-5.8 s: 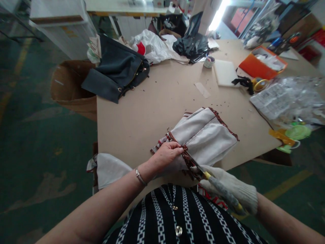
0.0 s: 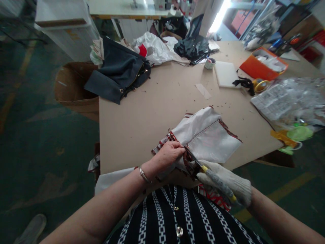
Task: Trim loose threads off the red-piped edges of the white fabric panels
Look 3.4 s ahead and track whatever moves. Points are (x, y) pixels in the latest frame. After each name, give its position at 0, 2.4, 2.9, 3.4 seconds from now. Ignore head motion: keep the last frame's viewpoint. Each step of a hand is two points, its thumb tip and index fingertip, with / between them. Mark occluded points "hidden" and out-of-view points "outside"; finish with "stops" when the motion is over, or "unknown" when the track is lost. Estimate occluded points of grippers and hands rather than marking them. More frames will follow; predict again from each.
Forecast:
scissors with yellow and gray wrapped handles: (207, 171) (253, 123) (214, 177) (210, 173)
right hand: (196, 176)/(191, 171) (237, 124)/(241, 114) (203, 182)/(195, 173) (200, 179)/(197, 174)

